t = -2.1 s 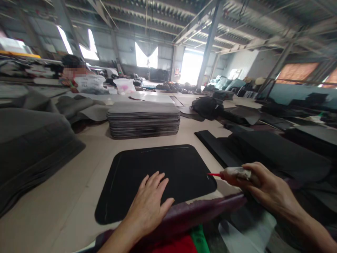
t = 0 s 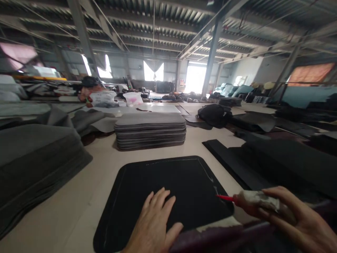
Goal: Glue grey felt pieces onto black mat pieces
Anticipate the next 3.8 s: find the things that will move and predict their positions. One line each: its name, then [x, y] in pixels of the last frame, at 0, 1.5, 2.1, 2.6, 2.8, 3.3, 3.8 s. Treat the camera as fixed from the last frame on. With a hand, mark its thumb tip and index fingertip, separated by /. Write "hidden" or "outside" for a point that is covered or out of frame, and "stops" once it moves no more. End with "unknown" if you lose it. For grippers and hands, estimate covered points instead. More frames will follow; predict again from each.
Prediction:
glue bottle with red nozzle: [255, 202] [245, 214] [199, 208] [139, 215] [141, 198] [156, 159] [150, 156]
left hand: [177, 225]/[175, 200] [179, 222]/[175, 200] [91, 223]/[100, 216] [95, 229]/[104, 221] [95, 230]/[103, 223] [96, 230]/[103, 226] [96, 230]/[102, 228]
right hand: [260, 211]/[261, 194] [249, 217]/[249, 204] [200, 211]/[199, 196] [143, 215]/[141, 205] [145, 200]/[144, 188] [153, 159]/[160, 152] [147, 158]/[151, 152]

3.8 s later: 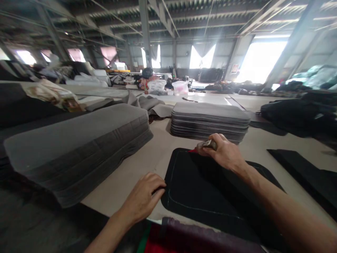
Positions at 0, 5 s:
glue bottle with red nozzle: [206, 147] [253, 141]
long dark felt strip: [308, 176] outside
right hand: [204, 147]/[208, 143] [321, 173]/[326, 179]

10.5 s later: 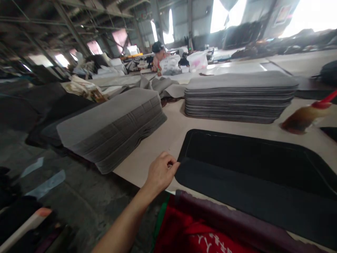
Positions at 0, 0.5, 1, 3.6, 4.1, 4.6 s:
glue bottle with red nozzle: [302, 118] [302, 118] [302, 118] hidden hidden [285, 160]
left hand: [177, 163]/[175, 168] [176, 164]/[178, 156] [243, 212]/[234, 173] unknown

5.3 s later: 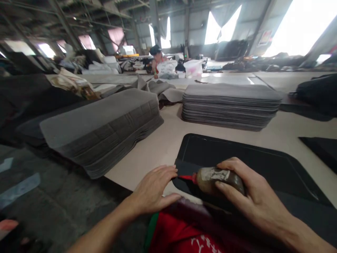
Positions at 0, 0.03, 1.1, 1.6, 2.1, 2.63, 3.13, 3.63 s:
glue bottle with red nozzle: [217, 182] [217, 182] [242, 183] [239, 182] [216, 182] [208, 179] [206, 177] [236, 180]
left hand: [179, 197]/[179, 175] [179, 198]/[179, 175] [180, 199]/[178, 187] [179, 198]/[175, 193] [181, 199]/[176, 182] stops
right hand: [221, 180]/[217, 174] [220, 180]/[217, 174] [246, 181]/[245, 174] [243, 180]/[241, 171] [218, 181]/[216, 174] [213, 180]/[207, 175] [210, 175]/[206, 175] [235, 176]/[233, 178]

